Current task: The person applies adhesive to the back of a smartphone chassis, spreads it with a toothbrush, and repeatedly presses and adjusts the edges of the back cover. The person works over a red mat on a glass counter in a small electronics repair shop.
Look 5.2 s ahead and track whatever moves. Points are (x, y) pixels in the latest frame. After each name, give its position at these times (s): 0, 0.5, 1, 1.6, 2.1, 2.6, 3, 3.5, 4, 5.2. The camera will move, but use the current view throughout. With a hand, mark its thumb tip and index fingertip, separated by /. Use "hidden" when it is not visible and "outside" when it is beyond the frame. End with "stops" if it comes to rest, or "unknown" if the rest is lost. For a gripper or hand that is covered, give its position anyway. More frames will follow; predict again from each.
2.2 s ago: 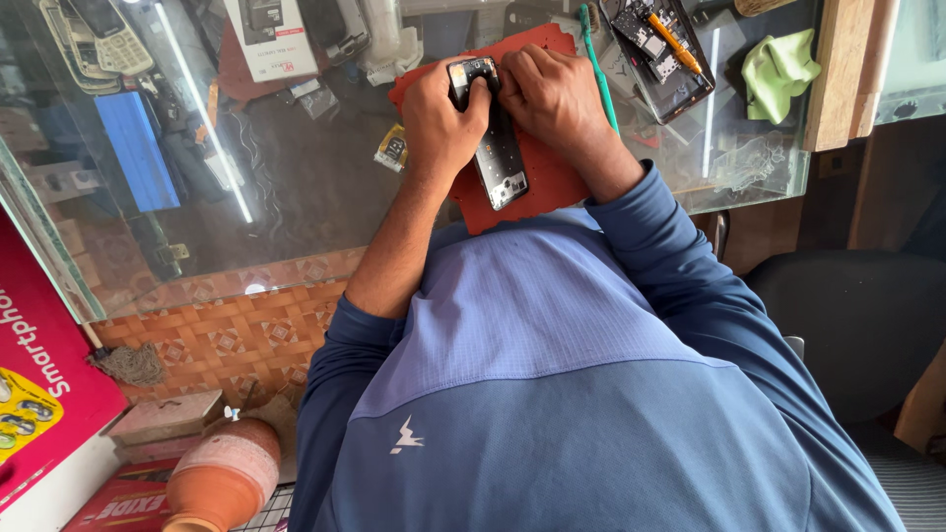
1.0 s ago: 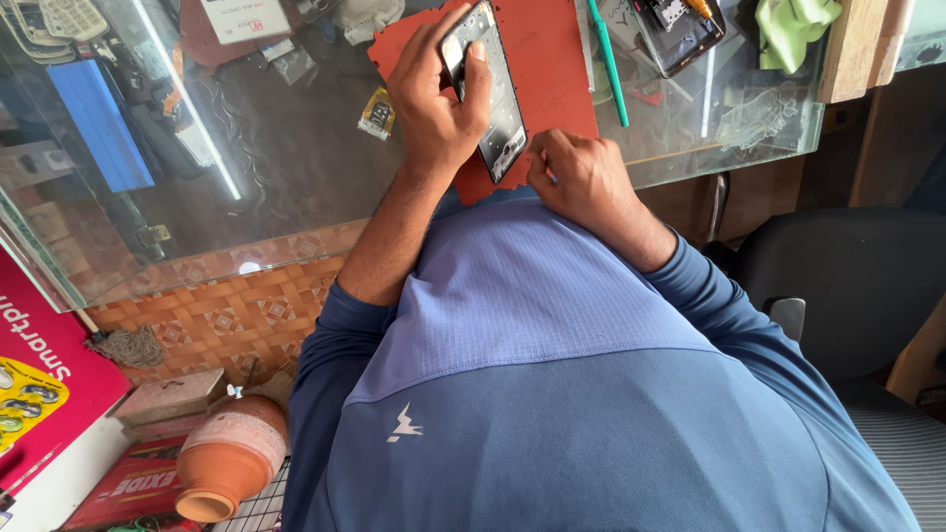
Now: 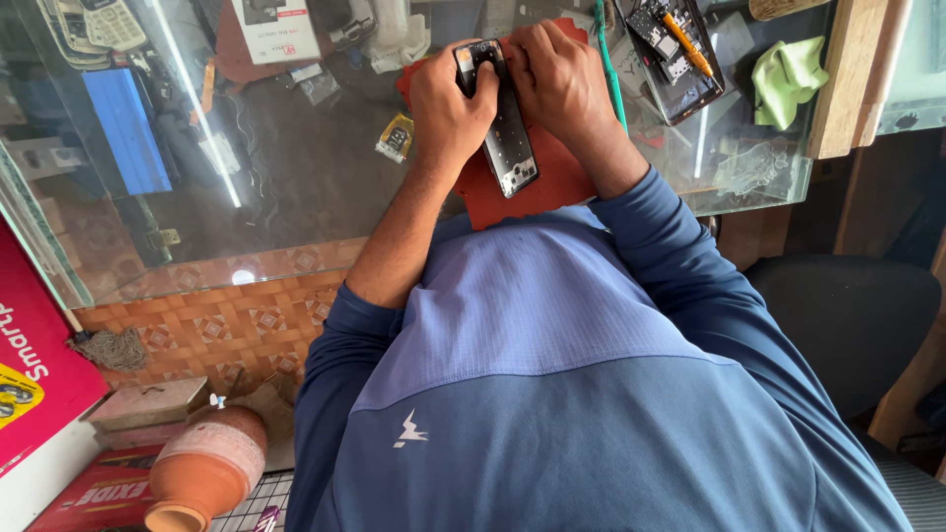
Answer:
left hand: (488, 65)/(485, 49) (488, 64)/(485, 48) (488, 66)/(485, 48) (487, 62)/(486, 48) (488, 65)/(485, 49) (486, 59)/(481, 37) (485, 65)/(477, 30) (495, 74)/(483, 38) (481, 47)/(475, 31) (503, 69)/(504, 67)
right hand: (511, 47)/(518, 43) (505, 43)/(510, 38) (499, 43)/(504, 38) (502, 42)/(510, 40) (509, 48)/(516, 46) (534, 121)/(542, 118) (554, 152)/(556, 150) (554, 149)/(557, 147) (536, 89)/(540, 86) (522, 59)/(522, 50)

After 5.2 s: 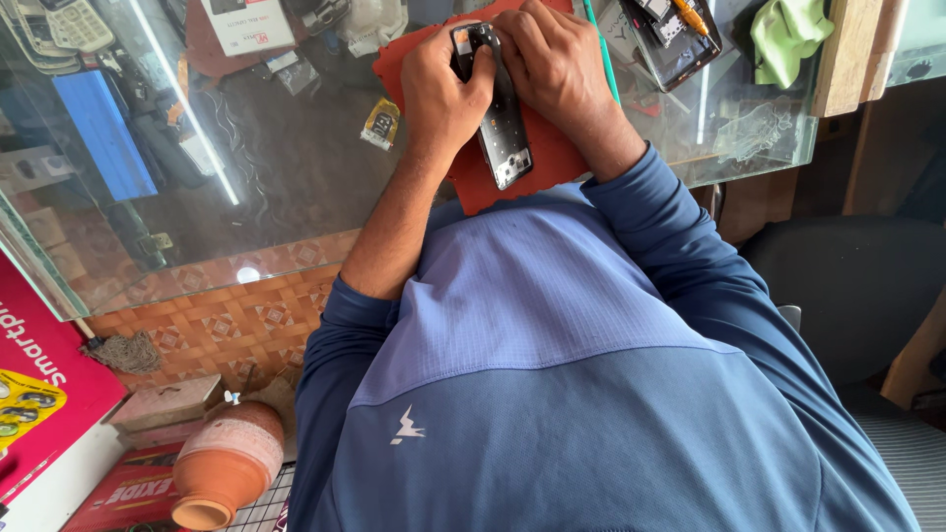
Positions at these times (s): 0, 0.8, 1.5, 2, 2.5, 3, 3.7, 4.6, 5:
crusty adhesive bottle with nozzle: hidden hidden hidden hidden (578, 56) (555, 68) (552, 70) (571, 73) (597, 153)
left hand: (485, 47)/(487, 45) (482, 37)/(479, 11) (472, 38)/(467, 16) stops
right hand: (504, 35)/(503, 25) (552, 181)/(557, 176) (613, 64)/(624, 44) outside (577, 68)/(601, 14) (539, 84)/(556, 28) (539, 87)/(553, 34) (557, 87)/(574, 38) (582, 167)/(595, 126)

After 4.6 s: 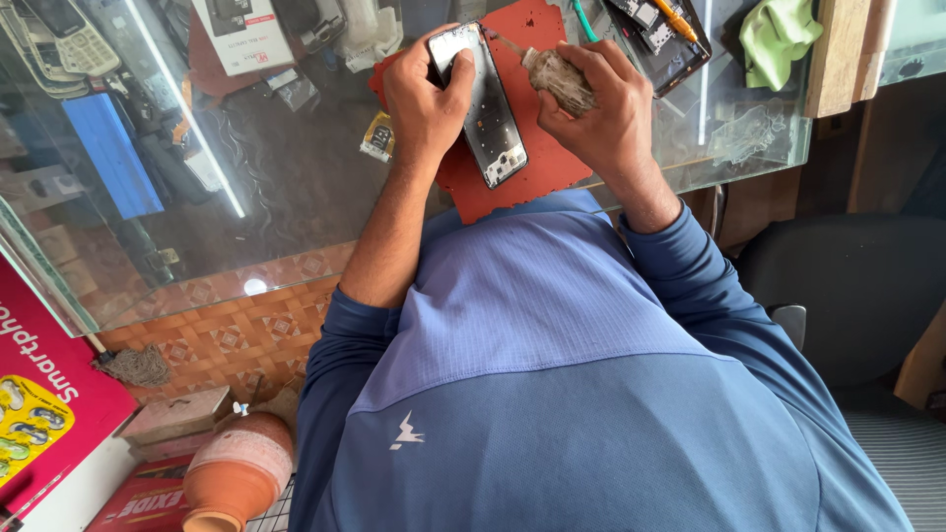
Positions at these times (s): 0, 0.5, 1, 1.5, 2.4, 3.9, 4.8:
smartphone chassis: (480, 105) (478, 102) (479, 105) (467, 121) (455, 122) (452, 117) (464, 123)
green toothbrush: (585, 22) (585, 22) (585, 22) (585, 22) (547, 85) (542, 75) (554, 98)
crusty adhesive bottle with nozzle: (560, 81) (590, 159) (756, 45) hidden hidden hidden hidden
left hand: (464, 51)/(459, 30) (464, 50)/(458, 29) (469, 52)/(462, 30) (468, 58)/(466, 50) (476, 66)/(456, 63) (477, 62)/(462, 48) (475, 61)/(465, 55)
right hand: (548, 95)/(563, 47) (577, 173)/(587, 132) (752, 57)/(820, 15) unknown

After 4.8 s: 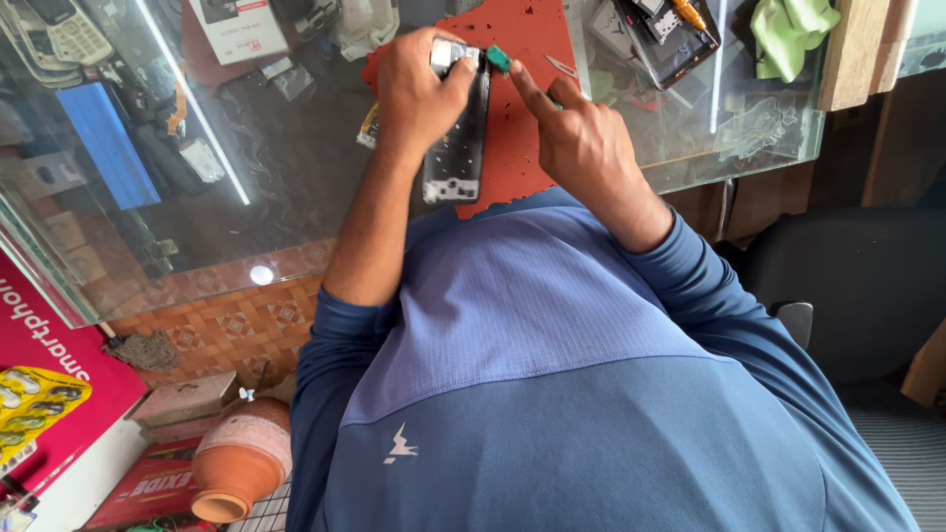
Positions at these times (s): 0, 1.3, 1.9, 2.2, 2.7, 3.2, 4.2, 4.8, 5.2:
smartphone chassis: (457, 123) (485, 121) (486, 123) (485, 126) (483, 119) stops
green toothbrush: (550, 99) (576, 200) (571, 198) (550, 136) (661, 94) (636, 88) stops
small metal scalpel blade: (562, 66) (562, 66) (562, 66) (562, 66) (562, 66) (564, 65) (565, 58) (574, 53) (514, 59)
left hand: (468, 58)/(458, 52) (475, 68)/(467, 50) (474, 68)/(468, 49) (475, 68)/(467, 48) (472, 59)/(464, 42) (468, 56)/(461, 39) (468, 67)/(460, 19) stops
right hand: (550, 116)/(513, 61) (583, 207)/(548, 151) (575, 215)/(542, 155) (567, 159)/(526, 98) (657, 120)/(637, 66) (568, 69)/(575, 66) (575, 67)/(590, 62) (582, 64)/(592, 44) (524, 62)/(523, 54)

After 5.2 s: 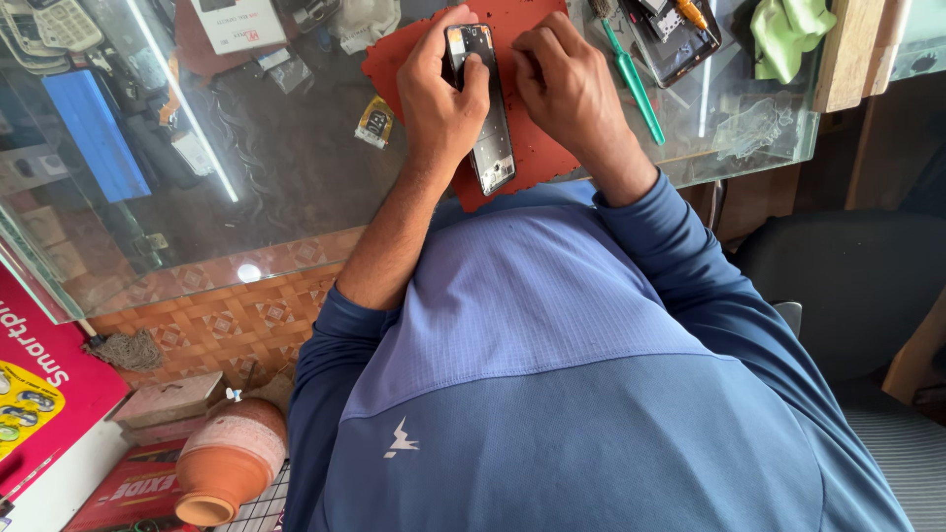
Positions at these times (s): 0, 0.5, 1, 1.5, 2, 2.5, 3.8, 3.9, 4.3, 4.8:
small metal scalpel blade: (516, 52) hidden hidden hidden hidden (518, 148) hidden hidden hidden hidden
left hand: (470, 57)/(466, 8) (472, 56)/(468, 12) (475, 53)/(474, 16) (477, 50)/(468, 47) (475, 48)/(464, 62) (476, 47)/(462, 66) (483, 53)/(479, 41) stops
right hand: (526, 55)/(526, 47) (506, 50)/(510, 46) (505, 72)/(513, 63) (514, 103)/(522, 94) (518, 133)/(525, 127) (527, 158)/(531, 152) (506, 41)/(507, 29) stops

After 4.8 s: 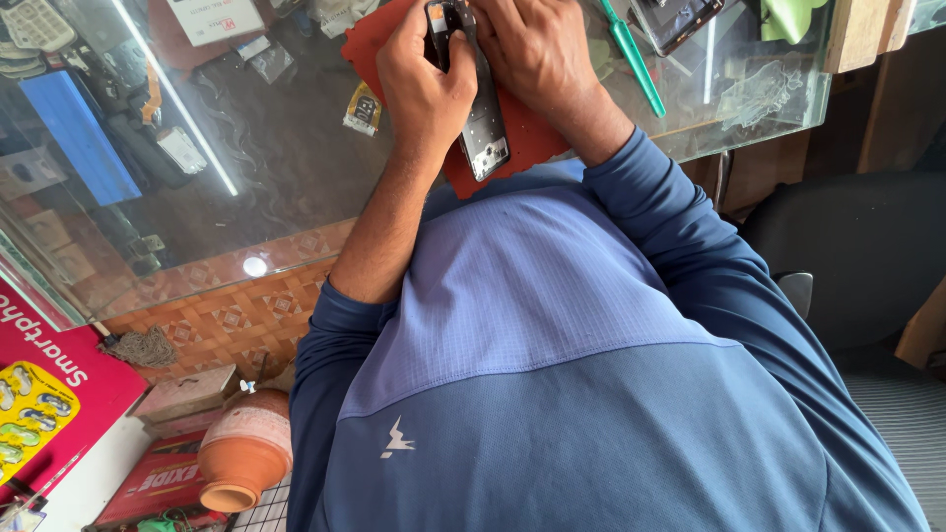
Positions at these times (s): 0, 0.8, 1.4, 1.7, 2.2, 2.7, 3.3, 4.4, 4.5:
left hand: (460, 32)/(458, 22) (465, 32)/(453, 35) (456, 25)/(442, 45) (458, 27)/(444, 42) (464, 32)/(455, 27) (460, 33)/outside (463, 30)/outside (467, 57)/outside (462, 55)/outside
right hand: (482, 18)/(480, 3) (493, 30)/(505, 32) (523, 159)/(529, 154) (537, 111)/(534, 105) (502, 12)/(507, 3) (483, 14)/(490, 3) (486, 12)/(498, 2) (476, 29)/outside (478, 31)/outside

